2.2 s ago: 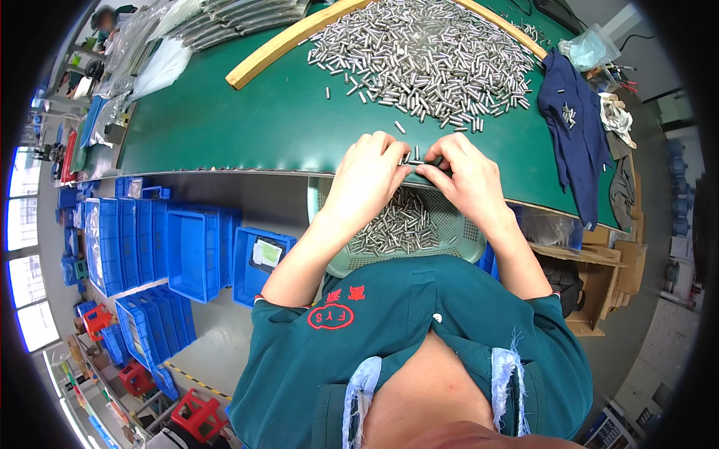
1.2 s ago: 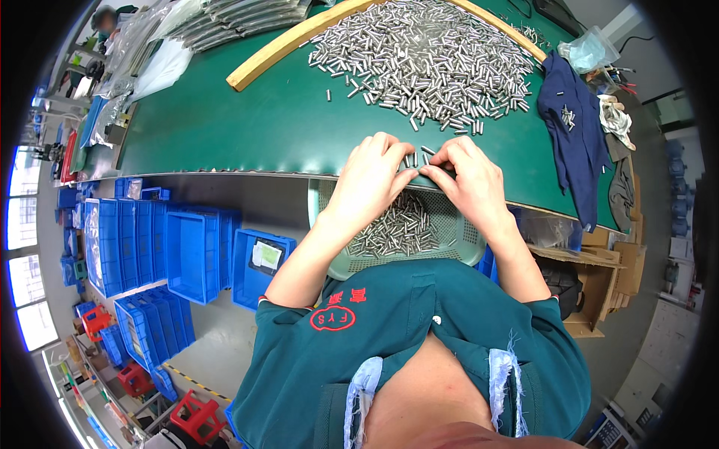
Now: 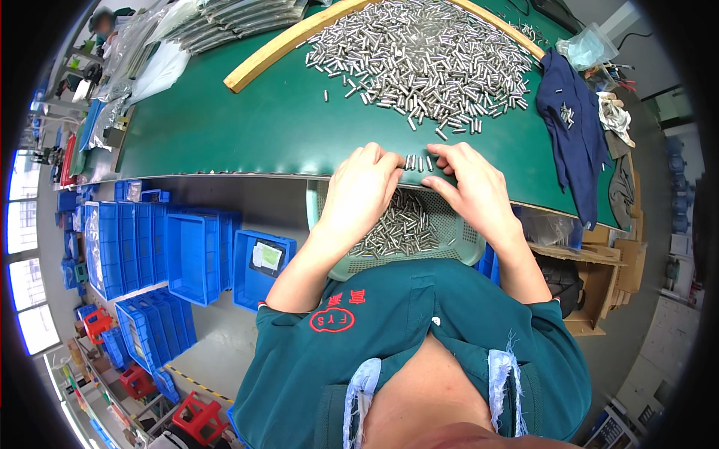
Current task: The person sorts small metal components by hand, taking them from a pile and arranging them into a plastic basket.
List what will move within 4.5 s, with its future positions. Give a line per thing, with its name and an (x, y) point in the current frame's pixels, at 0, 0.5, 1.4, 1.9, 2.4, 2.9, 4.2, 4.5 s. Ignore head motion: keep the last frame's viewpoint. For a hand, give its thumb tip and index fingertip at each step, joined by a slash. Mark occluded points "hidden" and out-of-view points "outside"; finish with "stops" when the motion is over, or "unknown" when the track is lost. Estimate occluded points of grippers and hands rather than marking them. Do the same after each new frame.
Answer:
bunch of small metal pins: (417, 163) (415, 162) (416, 194) (415, 193) (428, 188) hidden hidden hidden
left hand: (398, 173)/(397, 164) (395, 176)/(399, 169) (419, 199)/(426, 202) (419, 198)/(426, 203) (409, 205)/(417, 204) (385, 149)/(391, 144) (418, 157)/(422, 143) (413, 153)/(413, 139)
right hand: (428, 183)/(434, 151) (410, 172)/(416, 156) (434, 192)/(428, 178) (433, 182)/(421, 171) (428, 176)/(418, 179) (431, 180)/(424, 179) (439, 158)/(444, 146) (435, 164)/(435, 151)

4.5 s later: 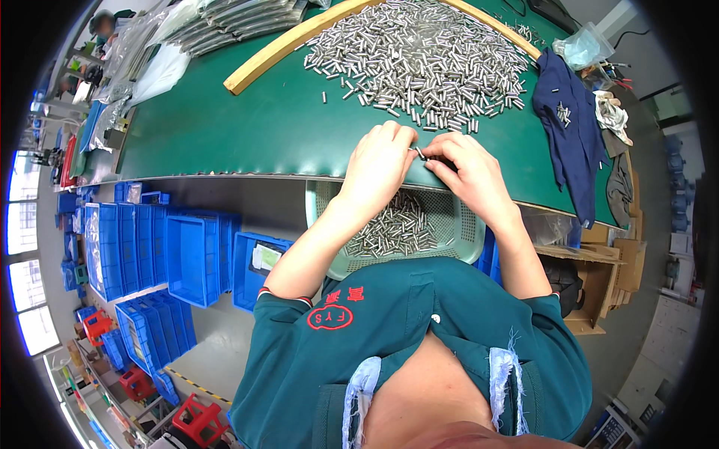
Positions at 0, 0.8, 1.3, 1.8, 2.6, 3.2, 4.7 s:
bunch of small metal pins: (425, 155) (412, 158) (420, 159) (418, 160) (415, 191) (408, 188) hidden
left hand: (411, 153)/(411, 140) (394, 167)/(388, 161) (397, 167)/(396, 162) (406, 187)/(411, 184) (419, 193)/(428, 195) (419, 192)/(427, 198) (420, 136)/(430, 120)
right hand: (432, 164)/(433, 151) (414, 172)/(415, 139) (431, 178)/(445, 159) (413, 169)/(420, 155) (434, 191)/(426, 176) (423, 184)/(415, 175) (447, 144)/(443, 125)

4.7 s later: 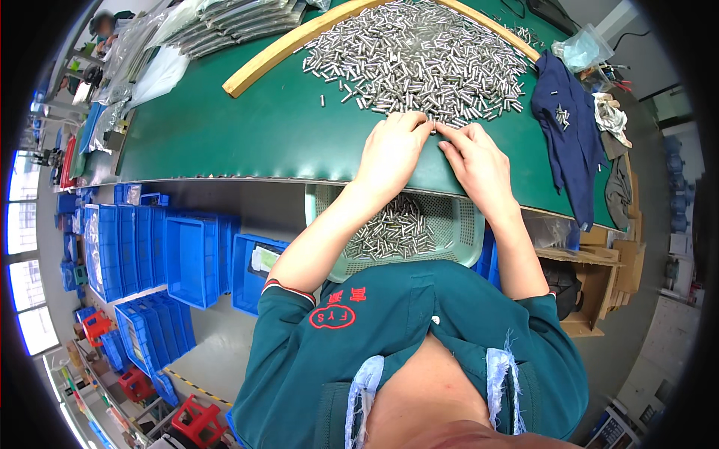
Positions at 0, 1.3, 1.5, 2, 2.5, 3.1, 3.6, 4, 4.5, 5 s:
bunch of small metal pins: hidden (404, 153) (404, 154) (411, 165) (418, 164) (421, 171) (417, 197) (416, 194) (406, 192) (435, 177)
left hand: (418, 139)/(428, 123) (388, 143)/(381, 137) (391, 158)/(388, 145) (394, 170)/(391, 160) (394, 172)/(393, 167) (413, 199)/(427, 206) (420, 197)/(432, 205) (415, 196)/(423, 198) (416, 199)/(423, 202) (397, 192)/(407, 188)
right hand: (445, 147)/(442, 128) (427, 160)/(432, 153) (415, 169)/(420, 154) (422, 180)/(434, 159) (427, 183)/(440, 162) (417, 180)/(422, 165) (426, 210)/(424, 185) (430, 206)/(425, 189) (422, 191)/(414, 180) (430, 166)/(418, 174)

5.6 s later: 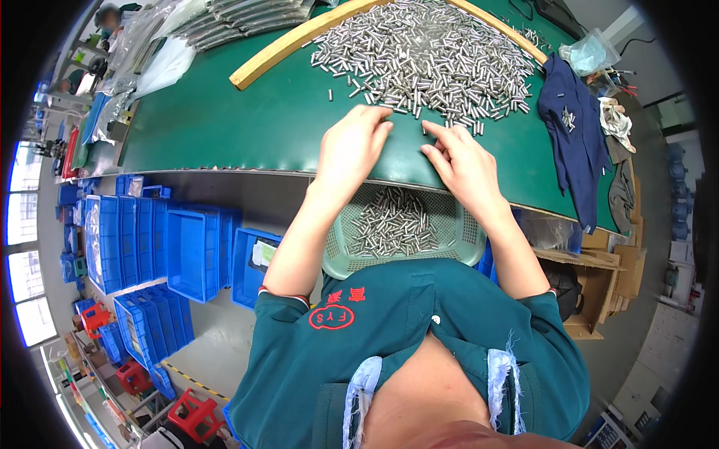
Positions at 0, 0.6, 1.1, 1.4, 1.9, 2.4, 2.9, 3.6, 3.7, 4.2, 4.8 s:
bunch of small metal pins: hidden (412, 145) (412, 148) (414, 153) (426, 164) (431, 164) (435, 163) (438, 164) (435, 163) (440, 166) (426, 194)
left hand: (390, 126)/(386, 112) (411, 154)/(411, 135) (405, 157)/(405, 138) (400, 160)/(401, 145) (408, 171)/(410, 160) (407, 144)/(408, 135) (408, 169)/(410, 160) (411, 172)/(415, 165) (411, 173)/(414, 166) (424, 201)/(437, 208) (434, 199)/(442, 205)
right hand: (425, 151)/(425, 132) (440, 153)/(438, 146) (440, 167)/(436, 157) (434, 163)/(431, 150) (429, 177)/(428, 149) (425, 173)/(430, 159) (426, 174)/(433, 154) (448, 183)/(459, 163) (441, 179)/(451, 160) (434, 174)/(439, 161) (439, 201)/(437, 176)

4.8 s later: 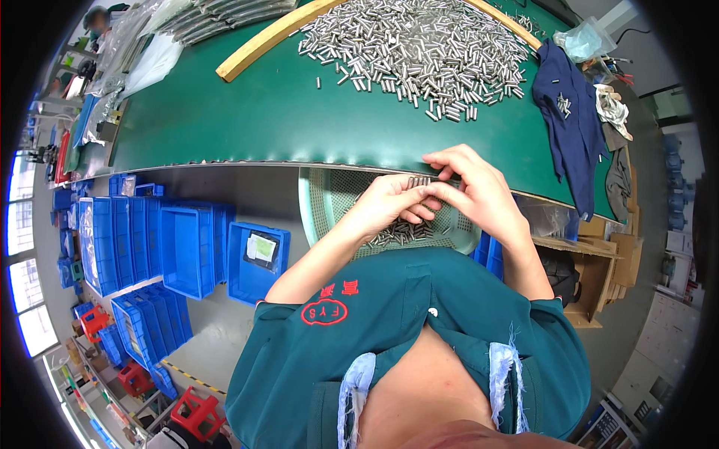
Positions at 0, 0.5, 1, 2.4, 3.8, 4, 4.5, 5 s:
left hand: (428, 186)/(436, 193) (421, 179)/(430, 185) (422, 181)/(428, 186) (443, 137)/(444, 121) (426, 121)/(419, 112) (435, 117)/(427, 105) (415, 143)/(424, 131) (402, 141)/(394, 134)
right hand: (433, 188)/(430, 163) (436, 175)/(427, 168) (435, 165)/(423, 150) (463, 136)/(468, 127) (422, 152)/(429, 139) (438, 152)/(443, 144) (443, 148)/(446, 136) (420, 154)/(426, 136)

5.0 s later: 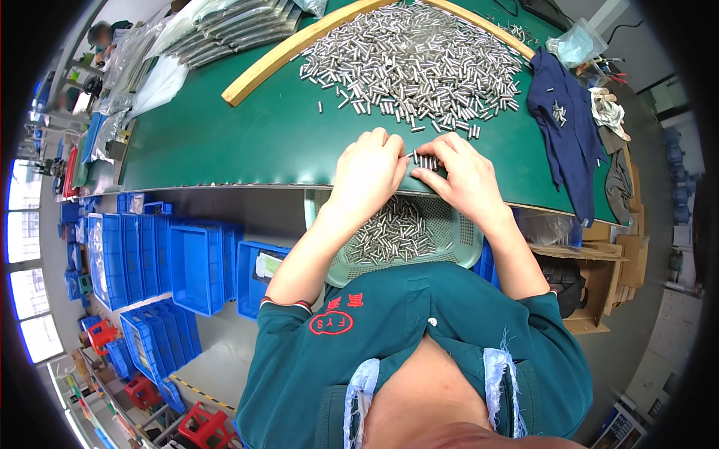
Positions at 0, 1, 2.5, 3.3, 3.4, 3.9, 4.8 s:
bunch of small metal pins: (426, 161) (438, 164) (423, 195) (415, 187) (416, 185) (411, 180) (433, 176)
left hand: (403, 160)/(395, 153) (408, 172)/(407, 166) (423, 199)/(433, 197) (420, 194)/(429, 192) (419, 192)/(426, 191) (416, 191)/(416, 189) (374, 146)/(381, 145)
right hand: (420, 172)/(426, 154) (446, 184)/(461, 164) (437, 202)/(423, 168) (425, 194)/(415, 176) (419, 192)/(411, 174) (415, 180)/(414, 172) (432, 160)/(420, 170)

